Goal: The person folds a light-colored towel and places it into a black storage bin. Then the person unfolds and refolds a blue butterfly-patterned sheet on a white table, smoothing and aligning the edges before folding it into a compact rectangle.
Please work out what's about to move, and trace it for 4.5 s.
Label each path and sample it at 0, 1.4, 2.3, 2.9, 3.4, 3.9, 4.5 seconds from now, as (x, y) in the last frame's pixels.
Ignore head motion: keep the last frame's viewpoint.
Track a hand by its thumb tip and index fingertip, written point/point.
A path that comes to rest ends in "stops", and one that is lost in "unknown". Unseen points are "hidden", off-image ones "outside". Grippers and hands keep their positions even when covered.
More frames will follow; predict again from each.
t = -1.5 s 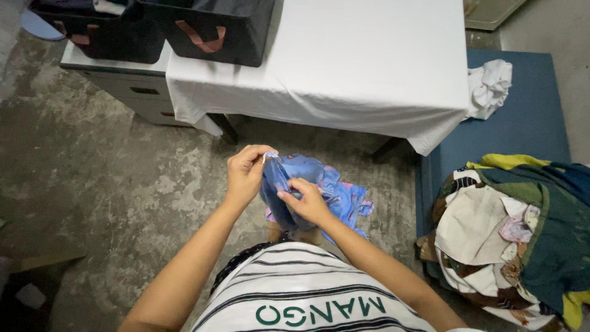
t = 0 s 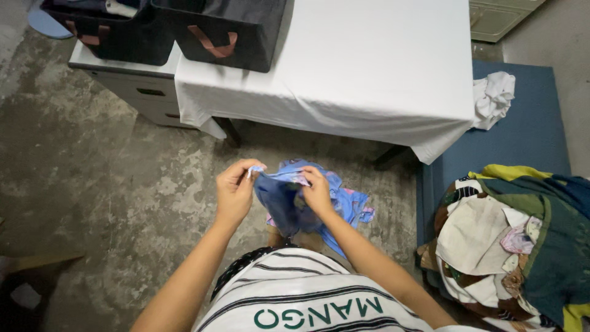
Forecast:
blue butterfly-patterned sheet: (295, 198) (313, 188) (310, 192) (307, 188) (293, 185) (281, 192) (277, 189)
left hand: (257, 169)/(262, 167) (250, 125)/(250, 120) (264, 131)/(266, 135) (290, 167)/(303, 158) (251, 162)/(264, 148) (244, 171)/(256, 160) (221, 165)/(231, 156)
right hand: (304, 182)/(301, 174) (359, 182)/(361, 181) (340, 184)/(340, 181) (317, 190)/(321, 176) (288, 211)/(286, 202) (291, 192)/(289, 189) (296, 195)/(300, 195)

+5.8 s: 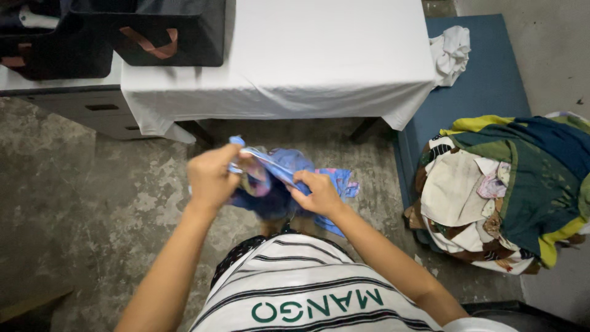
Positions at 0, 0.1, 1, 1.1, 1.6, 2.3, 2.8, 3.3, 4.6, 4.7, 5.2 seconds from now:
blue butterfly-patterned sheet: (277, 183) (272, 182) (271, 184) (272, 184) (272, 179) (284, 197) (291, 180) (281, 173) stops
left hand: (242, 157)/(241, 148) (226, 150)/(224, 143) (157, 136)/(157, 143) (161, 136)/(160, 148) (140, 131)/(150, 138) (281, 178)/(278, 153) (269, 141)/(265, 136) (222, 142)/(221, 137) (217, 147)/(215, 145) (215, 145)/(214, 143) (224, 151)/(223, 143)
right hand: (289, 190)/(295, 181) (290, 190)/(293, 179) (347, 176)/(346, 171) (346, 178)/(345, 173) (347, 159)/(345, 159) (286, 164)/(284, 160) (322, 172)/(327, 161) (350, 161)/(353, 154) (352, 153)/(352, 149) (339, 180)/(338, 177) (354, 160)/(355, 147)

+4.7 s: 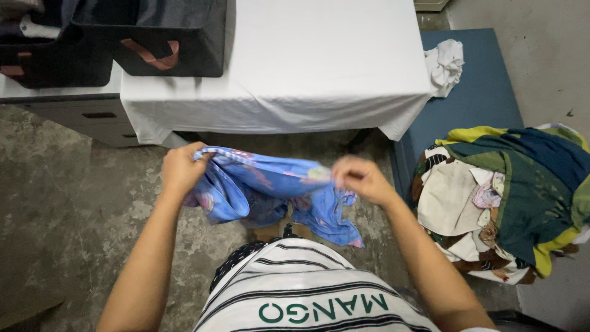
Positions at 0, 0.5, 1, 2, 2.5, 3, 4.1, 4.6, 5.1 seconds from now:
blue butterfly-patterned sheet: (275, 183) (278, 181) (298, 192) (290, 184) (312, 191) (301, 200) (259, 184) (266, 188) (267, 190)
left hand: (211, 151)/(210, 149) (220, 158)/(219, 150) (275, 191)/(270, 187) (249, 155)/(246, 151) (289, 164)/(300, 142) (325, 158)/(325, 142) (141, 108)/(150, 120) (136, 127)/(147, 138) (142, 136)/(150, 150)
right hand: (334, 187)/(333, 184) (348, 166)/(349, 154) (362, 116)/(361, 117) (346, 172)/(343, 167) (368, 135)/(362, 122) (320, 152)/(319, 137) (335, 200)/(335, 193) (365, 208)/(370, 201) (367, 199)/(364, 193)

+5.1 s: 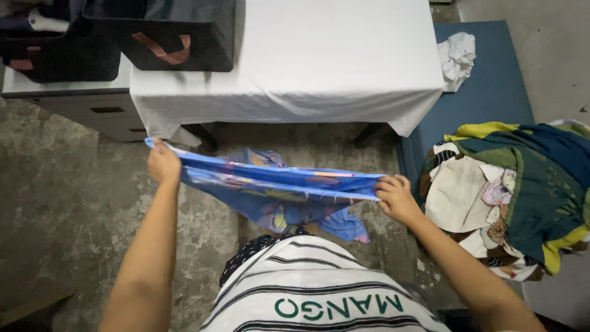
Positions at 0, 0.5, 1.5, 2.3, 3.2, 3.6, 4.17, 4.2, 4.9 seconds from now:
blue butterfly-patterned sheet: (277, 192) (286, 196) (305, 188) (329, 169) (313, 161) (283, 123) (292, 19) (299, 9) (301, 20)
left hand: (154, 138)/(162, 151) (156, 139)/(166, 154) (218, 167)/(212, 161) (248, 130)/(256, 123) (228, 115)/(231, 105) (198, 87)/(196, 64) outside outside outside
right hand: (378, 203)/(375, 197) (384, 190)/(398, 195) (412, 164)/(399, 177) (458, 138)/(441, 139) (410, 139)/(388, 143) (345, 117)/(334, 120) (383, 12)/(373, 1) outside outside

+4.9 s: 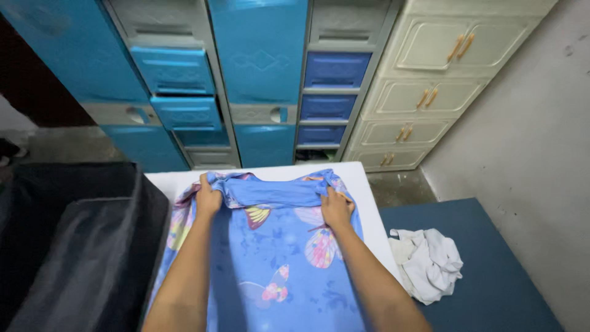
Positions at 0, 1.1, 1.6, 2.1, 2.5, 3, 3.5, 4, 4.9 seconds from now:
blue butterfly-patterned sheet: (272, 254) (262, 269) (261, 272) (270, 294) (268, 296) (251, 317) (260, 301) (266, 307) (263, 289)
left hand: (217, 185)/(208, 176) (214, 215)/(215, 206) (198, 326)/(193, 308) outside outside outside outside outside (171, 327)/(169, 321)
right hand: (323, 198)/(327, 192) (305, 212)/(315, 195) outside/(231, 328) outside outside outside outside outside (226, 296)/(231, 295)

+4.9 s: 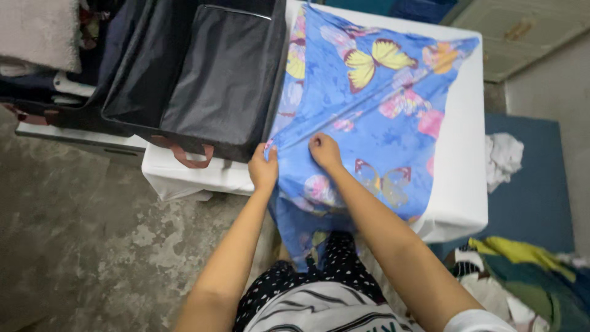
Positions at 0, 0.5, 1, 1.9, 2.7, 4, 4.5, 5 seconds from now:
blue butterfly-patterned sheet: (350, 138) (347, 138) (345, 130) (349, 115) (355, 148) (351, 159) (351, 159) (342, 174)
left hand: (276, 150)/(269, 147) (294, 143)/(276, 144) (276, 127)/(271, 127) (270, 171)/(260, 165) (275, 202)/(261, 198) (261, 178)/(267, 181) (268, 216)/(262, 215) (238, 217)/(240, 216)
right hand: (313, 141)/(315, 142) (314, 87)/(300, 82) (307, 64)/(302, 61) (331, 140)/(329, 126) (401, 218)/(431, 221) (428, 208)/(425, 207) (394, 237)/(392, 233) (418, 264)/(409, 257)

